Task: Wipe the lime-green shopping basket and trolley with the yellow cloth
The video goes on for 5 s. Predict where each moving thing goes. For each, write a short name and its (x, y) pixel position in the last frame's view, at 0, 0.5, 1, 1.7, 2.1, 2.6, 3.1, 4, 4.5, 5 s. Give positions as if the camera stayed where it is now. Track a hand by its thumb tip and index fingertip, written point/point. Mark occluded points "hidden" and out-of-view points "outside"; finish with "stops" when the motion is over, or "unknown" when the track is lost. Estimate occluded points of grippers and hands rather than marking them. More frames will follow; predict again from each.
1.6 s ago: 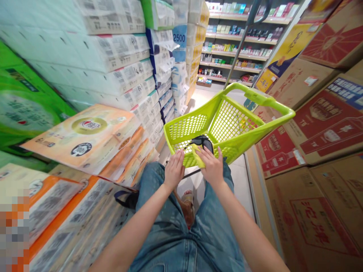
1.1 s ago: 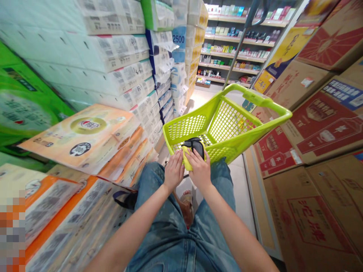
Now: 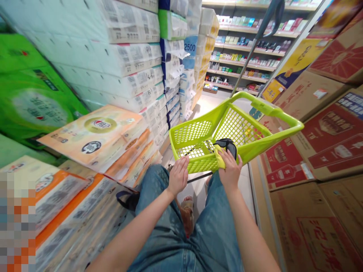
yellow and dark grey cloth: (225, 150) (196, 158) (222, 152) (197, 158) (197, 158) (206, 155) (196, 159) (200, 157) (203, 156) (229, 148)
right hand: (223, 164)/(217, 151) (191, 170)/(186, 159) (225, 165)/(217, 153) (194, 170)/(188, 160) (194, 171)/(188, 161) (209, 169)/(202, 158) (192, 173)/(187, 161) (201, 170)/(194, 159) (198, 169)/(193, 157) (223, 159)/(219, 149)

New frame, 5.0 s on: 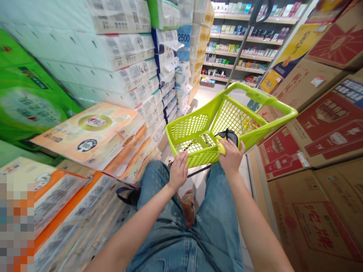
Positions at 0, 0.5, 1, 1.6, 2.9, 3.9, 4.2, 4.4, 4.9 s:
yellow and dark grey cloth: (226, 140) (217, 143) (194, 150) (196, 150) (210, 147) (198, 150) (225, 140) (201, 149) (228, 139)
right hand: (221, 151)/(217, 141) (217, 154)/(211, 144) (192, 164)/(186, 154) (193, 162)/(187, 152) (205, 159)/(200, 148) (199, 164)/(192, 155) (224, 153)/(218, 143) (198, 162)/(193, 152) (226, 150)/(221, 140)

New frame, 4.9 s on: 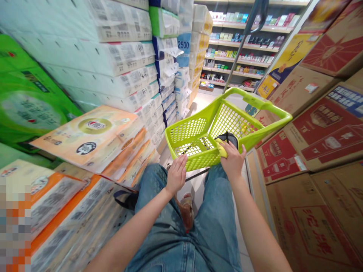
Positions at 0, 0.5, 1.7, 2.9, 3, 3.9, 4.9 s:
yellow and dark grey cloth: (226, 143) (209, 150) (194, 153) (212, 150) (196, 154) (215, 148) (200, 153)
right hand: (224, 154)/(219, 144) (211, 162)/(203, 151) (192, 168)/(186, 156) (207, 162)/(203, 151) (193, 168)/(188, 156) (215, 160)/(210, 150) (197, 166)/(192, 156)

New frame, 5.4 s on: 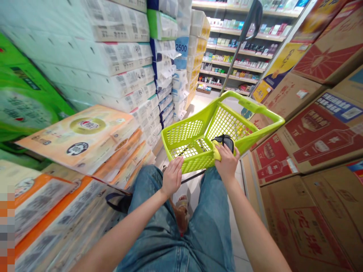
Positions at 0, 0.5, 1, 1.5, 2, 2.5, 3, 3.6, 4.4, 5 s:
yellow and dark grey cloth: (222, 145) (199, 153) (190, 156) (212, 149) (219, 147) (193, 155) (191, 156) (197, 153) (219, 137) (208, 129)
lime-green shopping basket trolley: (212, 135) (211, 135) (212, 135) (211, 135) (212, 135) (210, 135) (212, 135) (212, 135) (213, 129) (206, 122)
left hand: (180, 171)/(184, 159) (180, 171)/(184, 159) (179, 170)/(183, 158) (180, 169)/(184, 158) (180, 170)/(184, 158) (178, 170)/(183, 158) (179, 170)/(184, 158) (179, 169)/(184, 158) (180, 153)/(184, 145) (173, 140)/(173, 133)
right hand: (218, 157)/(214, 146) (203, 167)/(195, 157) (186, 170)/(181, 159) (209, 162)/(205, 150) (216, 160)/(212, 148) (195, 169)/(189, 158) (188, 171)/(182, 159) (193, 167)/(189, 154) (217, 149)/(212, 138) (205, 138)/(201, 129)

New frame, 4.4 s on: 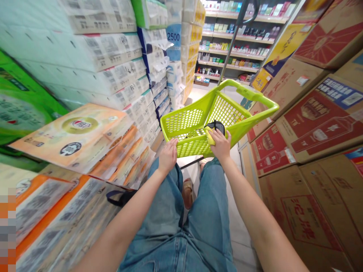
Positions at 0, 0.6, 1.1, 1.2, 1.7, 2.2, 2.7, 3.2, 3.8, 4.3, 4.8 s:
yellow and dark grey cloth: (214, 131) (203, 123) (198, 133) (198, 135) (192, 143) (199, 139) (206, 132) (233, 118) (217, 128) (195, 138) (221, 123)
lime-green shopping basket trolley: (208, 122) (201, 116) (195, 124) (194, 125) (184, 130) (182, 131) stops
left hand: (175, 148)/(179, 140) (168, 136)/(168, 129) (160, 154)/(161, 143) (159, 158)/(159, 146) (167, 168)/(166, 153) (195, 159)/(187, 141) (189, 159)/(189, 143) stops
right hand: (213, 142)/(208, 132) (201, 132)/(196, 123) (199, 146)/(191, 134) (198, 149)/(191, 137) (193, 158)/(184, 145) (204, 152)/(193, 142) (206, 147)/(198, 135) (236, 134)/(227, 121) (221, 139)/(211, 130) (197, 153)/(187, 142) (219, 139)/(213, 126)

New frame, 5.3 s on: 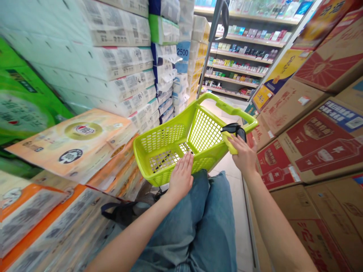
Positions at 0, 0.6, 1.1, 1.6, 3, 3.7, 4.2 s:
yellow and dark grey cloth: (233, 136) (226, 139) (200, 152) (225, 138) (234, 134) (202, 151) (205, 150)
right hand: (234, 150)/(226, 139) (227, 153)/(219, 142) (201, 169)/(192, 155) (222, 154)/(217, 142) (236, 149)/(227, 138) (206, 166)/(194, 153) (207, 164)/(199, 149)

